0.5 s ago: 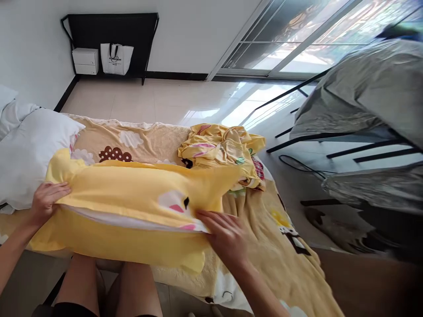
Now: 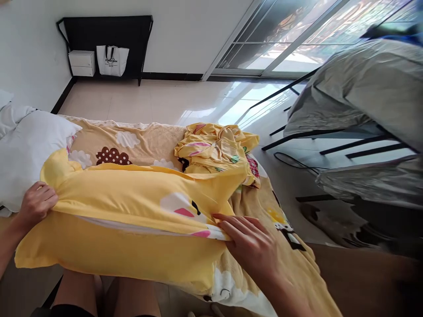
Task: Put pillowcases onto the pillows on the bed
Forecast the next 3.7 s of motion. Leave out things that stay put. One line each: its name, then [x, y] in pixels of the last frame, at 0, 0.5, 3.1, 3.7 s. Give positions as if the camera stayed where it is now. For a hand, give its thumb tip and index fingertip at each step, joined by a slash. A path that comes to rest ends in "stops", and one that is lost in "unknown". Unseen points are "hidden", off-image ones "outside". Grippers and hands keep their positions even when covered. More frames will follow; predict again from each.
pillow in yellow rabbit-and-carrot pillowcase: [129, 225] [123, 222] [128, 208] [132, 210]
left hand: [52, 192]/[53, 202] [72, 213]/[85, 210] [62, 212]/[61, 214] [124, 183]/[121, 173]
right hand: [226, 222]/[214, 225] [177, 228]/[169, 223] [191, 235]/[193, 236] [145, 188]/[148, 180]

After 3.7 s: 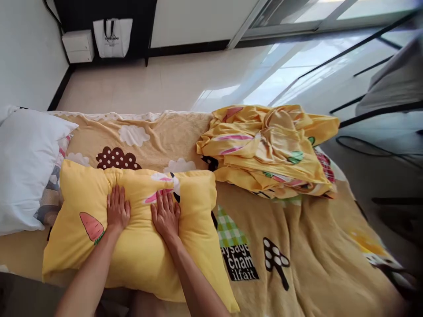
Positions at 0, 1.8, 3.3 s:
pillow in yellow rabbit-and-carrot pillowcase: [137, 233] [133, 251] [130, 223]
left hand: [126, 196]/[122, 182] [59, 217]/[58, 220] [74, 192]/[70, 185]
right hand: [154, 202]/[157, 190] [219, 249]/[219, 253] [198, 217]/[206, 206]

